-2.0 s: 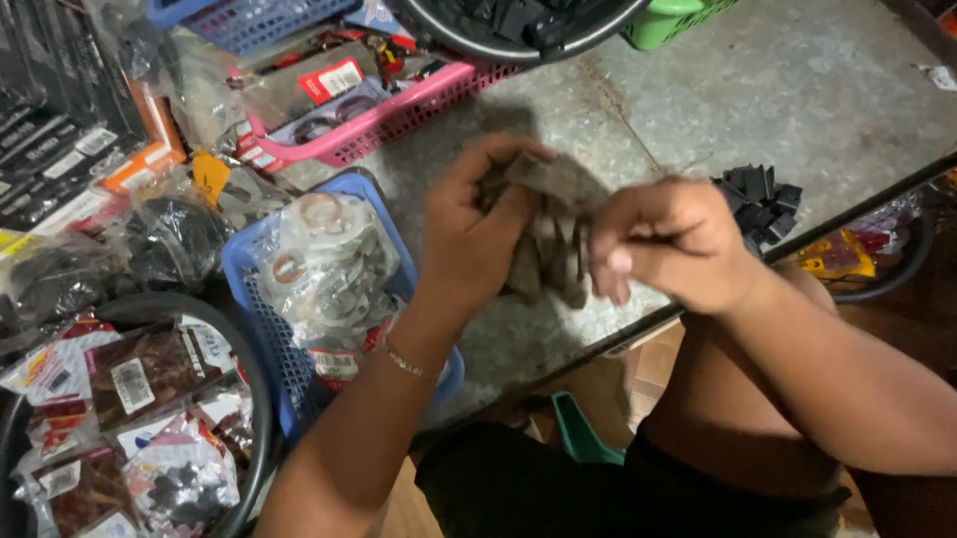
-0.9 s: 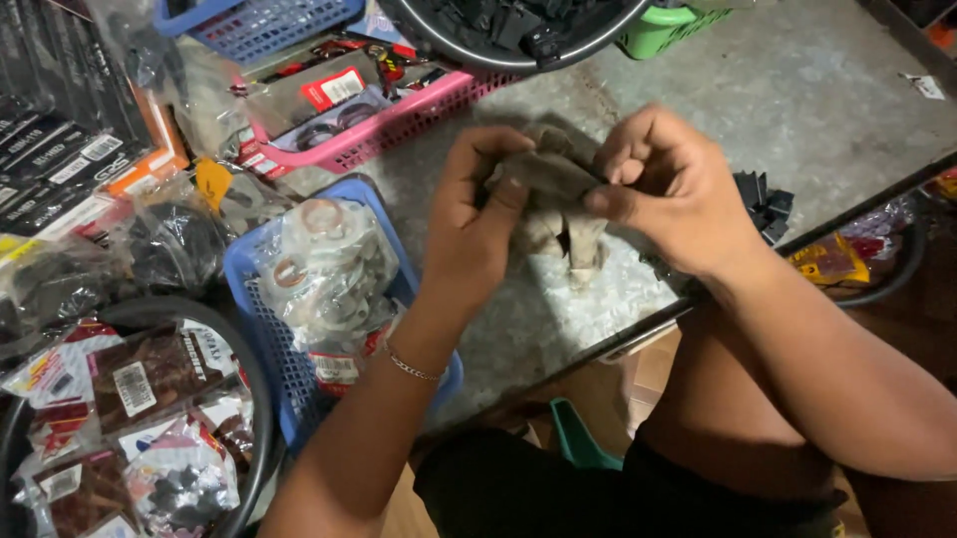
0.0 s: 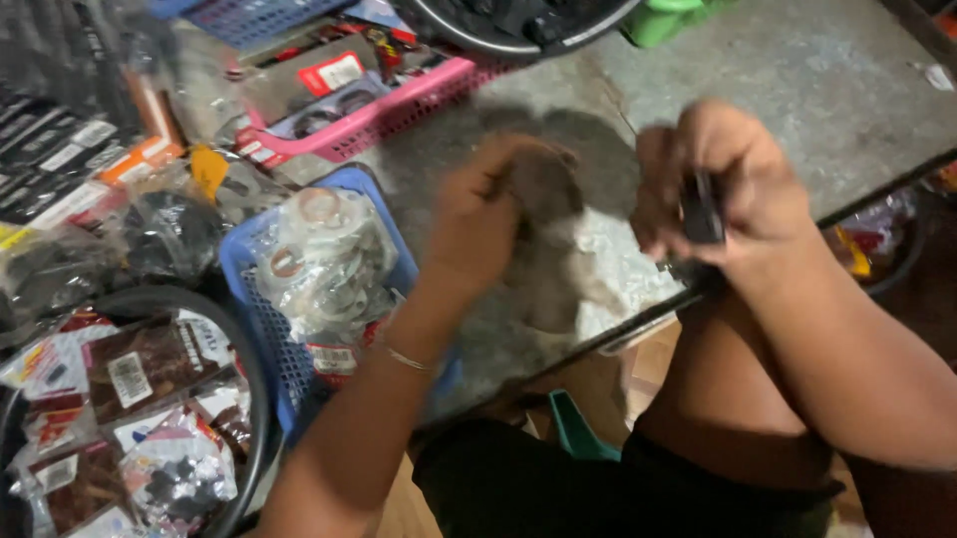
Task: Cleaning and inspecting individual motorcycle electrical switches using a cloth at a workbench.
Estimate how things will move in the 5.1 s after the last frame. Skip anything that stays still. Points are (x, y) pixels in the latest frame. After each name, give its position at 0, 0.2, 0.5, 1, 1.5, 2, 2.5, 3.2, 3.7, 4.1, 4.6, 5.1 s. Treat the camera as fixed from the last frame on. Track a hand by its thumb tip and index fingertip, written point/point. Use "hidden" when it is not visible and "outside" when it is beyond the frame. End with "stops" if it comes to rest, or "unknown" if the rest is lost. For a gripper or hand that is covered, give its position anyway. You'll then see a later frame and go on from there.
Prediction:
dirty beige cloth: (547, 232) (537, 225) (569, 248) (567, 237) (572, 233) (551, 204) (598, 249) (589, 259) (586, 261) (587, 260) (593, 244) (575, 250)
small black switch: (701, 206) (660, 165) (593, 174) (588, 167) (602, 178) (602, 174) (609, 172) (599, 181) (600, 188) (598, 179) (607, 171) (672, 349)
left hand: (532, 188)/(559, 150) (524, 170)/(538, 133) (560, 222)/(577, 152) (567, 220)/(566, 148) (555, 226)/(578, 149) (576, 211)/(580, 138) (588, 216)/(586, 167) (597, 221)/(589, 178) (596, 221)/(594, 178) (590, 216)/(588, 170) (583, 215)/(579, 135) (555, 256)/(564, 216)
right hand: (738, 193)/(693, 166) (699, 160)/(682, 134) (605, 201)/(602, 164) (600, 204)/(625, 143) (629, 198)/(643, 157) (619, 202)/(648, 178) (636, 182)/(662, 164) (602, 203)/(620, 180) (592, 211)/(618, 192) (599, 211)/(632, 174) (636, 189)/(644, 140) (685, 323)/(650, 328)

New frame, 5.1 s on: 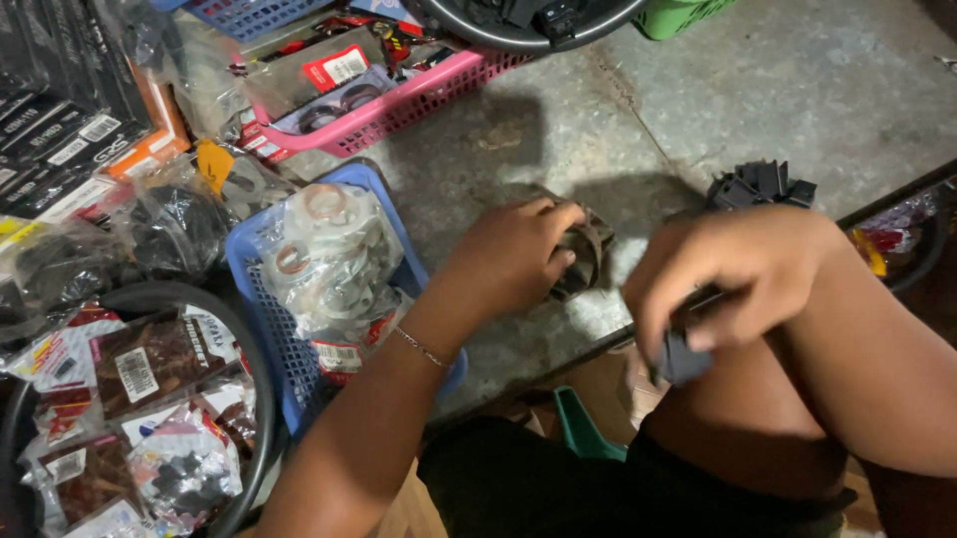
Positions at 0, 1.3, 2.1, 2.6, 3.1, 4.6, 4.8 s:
dirty beige cloth: (583, 251) (562, 199) (555, 172) (565, 242) (583, 203) (531, 163) (551, 166)
small black switch: hidden (731, 189) (678, 130) hidden hidden (654, 138) (638, 157)
left hand: (562, 257)/(573, 216) (531, 204)/(553, 177) (515, 171)/(513, 137) (558, 235)/(579, 143) (570, 214)/(590, 126) (490, 153)/(480, 107) (528, 159)/(521, 99)
right hand: (695, 330)/(660, 335) (728, 237)/(729, 164) (673, 162)/(688, 72) (558, 213)/(540, 172) (567, 210)/(608, 121) (655, 133)/(676, 128) (638, 161)/(651, 142)

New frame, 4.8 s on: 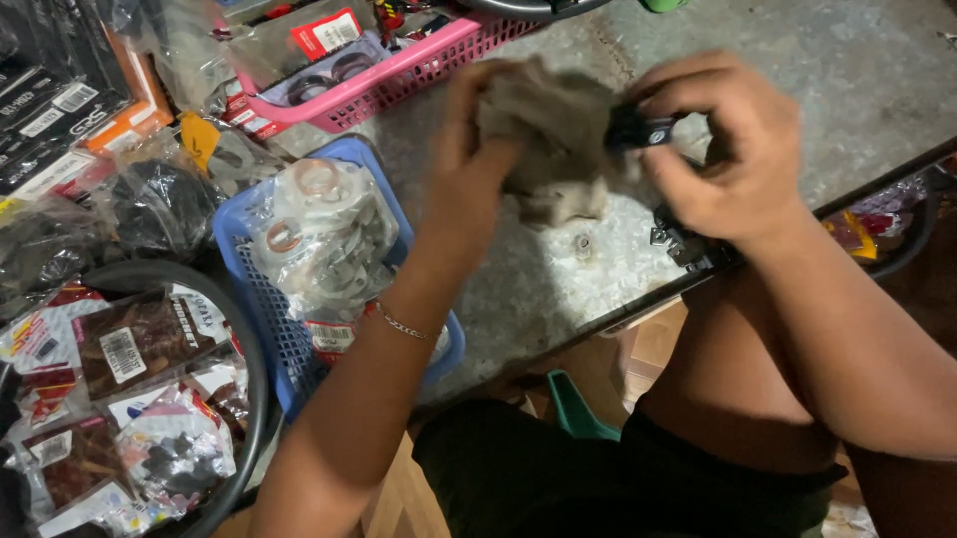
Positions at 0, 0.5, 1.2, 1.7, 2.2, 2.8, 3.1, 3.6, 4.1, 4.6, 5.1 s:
dirty beige cloth: (547, 138) (550, 131) (591, 199) (496, 122) (500, 133) (530, 138) (535, 159) (543, 163) (542, 157) (532, 160) (538, 170)
small black switch: (639, 129) (644, 100) (628, 113) (616, 123) hidden hidden hidden hidden hidden hidden hidden
left hand: (522, 130)/(516, 63) (544, 125)/(529, 35) (574, 192)/(615, 135) (503, 131)/(507, 95) (492, 135)/(505, 100) (528, 146)/(510, 135) (531, 143)/(516, 123) (541, 151)/(529, 138) (529, 147)/(534, 105) (535, 147)/(519, 113) (535, 138)/(519, 118)
right hand: (638, 133)/(653, 112) (648, 109)/(658, 91) (596, 168)/(620, 167) (626, 151)/(630, 97) (662, 160)/(651, 81) (726, 119)/(718, 79) (727, 231)/(704, 143) (716, 185)/(691, 124) (723, 243)/(684, 149) (749, 239)/(723, 141) (766, 197)/(735, 158)

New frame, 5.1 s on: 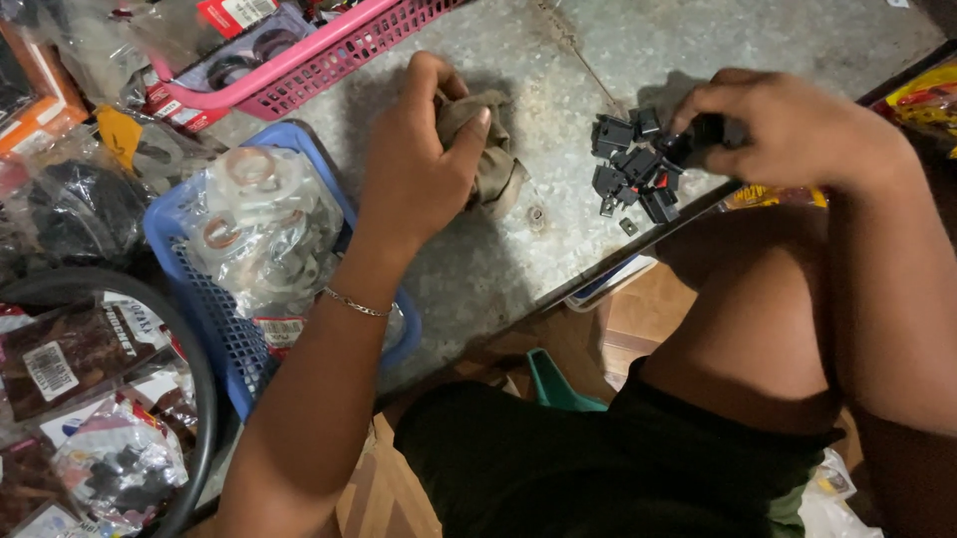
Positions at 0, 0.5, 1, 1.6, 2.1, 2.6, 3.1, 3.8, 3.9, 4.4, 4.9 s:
dirty beige cloth: (484, 149) (498, 175) (535, 148) (498, 177) (453, 136) (494, 166) (477, 119) (527, 123) (517, 130) (531, 184) (513, 206)
small black switch: (709, 131) (734, 79) (610, 103) (580, 94) (553, 86) (524, 131) (567, 59) (573, 109) (574, 116) (570, 132) (566, 149)
left hand: (479, 116)/(459, 95) (482, 109)/(466, 148) (489, 128)/(498, 111) (489, 118)/(484, 71) (414, 76)/(423, 51) (514, 140)/(515, 74) (471, 148)/(472, 42) (556, 193)/(536, 72) (564, 198)/(534, 79) (570, 212)/(549, 141) (528, 147)/(530, 124)
right hand: (717, 164)/(685, 126) (767, 121)/(770, 50) (626, 135)/(651, 41) (510, 178)/(523, 80) (569, 120)/(594, 67) (535, 162)/(533, 113) (572, 106)/(618, 41) (568, 143)/(586, 115) (569, 152)/(581, 117) (576, 212)/(562, 158) (556, 201)/(569, 149)

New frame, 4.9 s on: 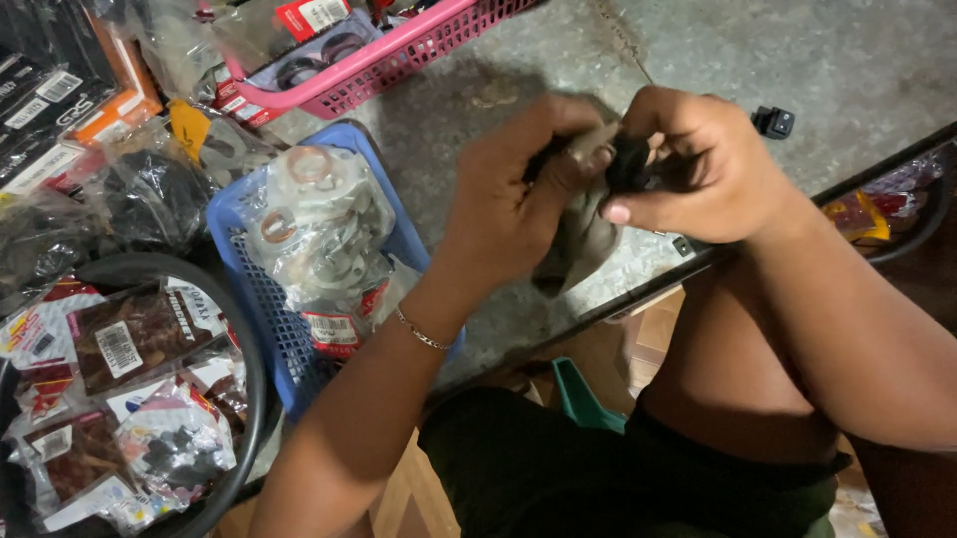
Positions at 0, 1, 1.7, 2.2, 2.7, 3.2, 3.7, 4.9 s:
dirty beige cloth: (577, 217) (575, 102) (553, 142) (581, 151) (621, 180) (623, 186) (619, 196) (573, 176)
small black switch: (628, 161) (606, 142) (610, 103) (631, 110) (618, 120) (605, 125) (602, 126) hidden
left hand: (597, 159)/(603, 137) (561, 133)/(578, 75) (580, 136)/(564, 166) (570, 156)/(572, 90) (577, 195)/(604, 128) (622, 185)/(582, 98) (607, 167)/(576, 139) (555, 170)/(546, 142)
right hand: (612, 212)/(631, 162) (625, 167)/(634, 122) (623, 142)/(634, 91) (647, 122)/(642, 71) (636, 122)/(654, 91) (624, 145)/(639, 128) (642, 145)/(644, 122) (679, 77)/(666, 12)

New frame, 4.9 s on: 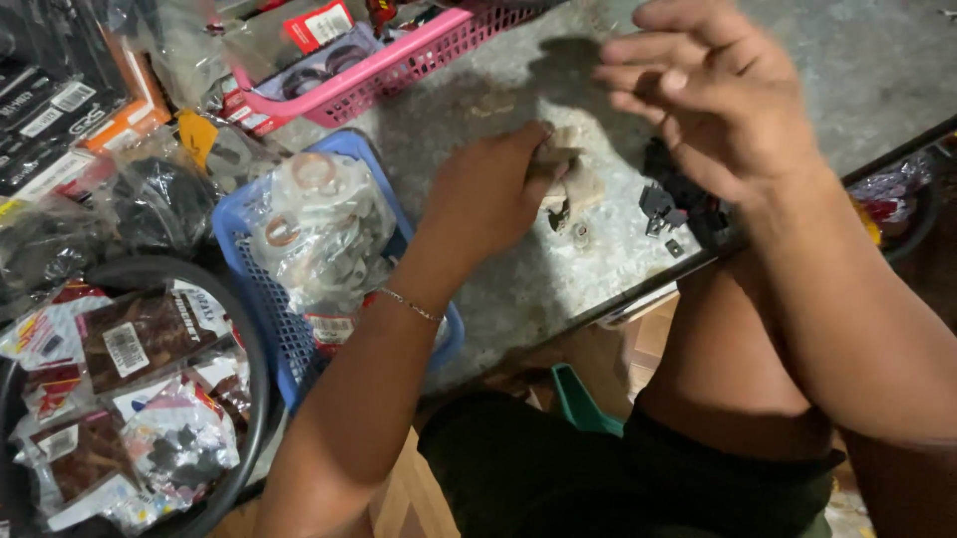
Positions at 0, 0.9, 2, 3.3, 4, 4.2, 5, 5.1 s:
dirty beige cloth: (568, 179) (566, 168) (602, 155) (610, 198) (619, 221) (620, 221) (565, 162) (563, 159)
small black switch: hidden (763, 133) hidden (649, 114) (597, 154) (596, 156) (658, 246) (659, 289)
left hand: (550, 173)/(542, 146) (531, 182)/(560, 128) (578, 188)/(587, 112) (573, 170)/(577, 112) (588, 197)/(591, 140) (589, 202)/(593, 143) (562, 175)/(554, 136) (560, 172)/(551, 138)
right hand: (669, 82)/(654, 20) (788, 158)/(759, 129) (613, 150)/(618, 142) (625, 144)/(634, 80) (599, 188)/(575, 143) (620, 179)/(584, 145) (680, 264)/(655, 250) (686, 301)/(656, 294)

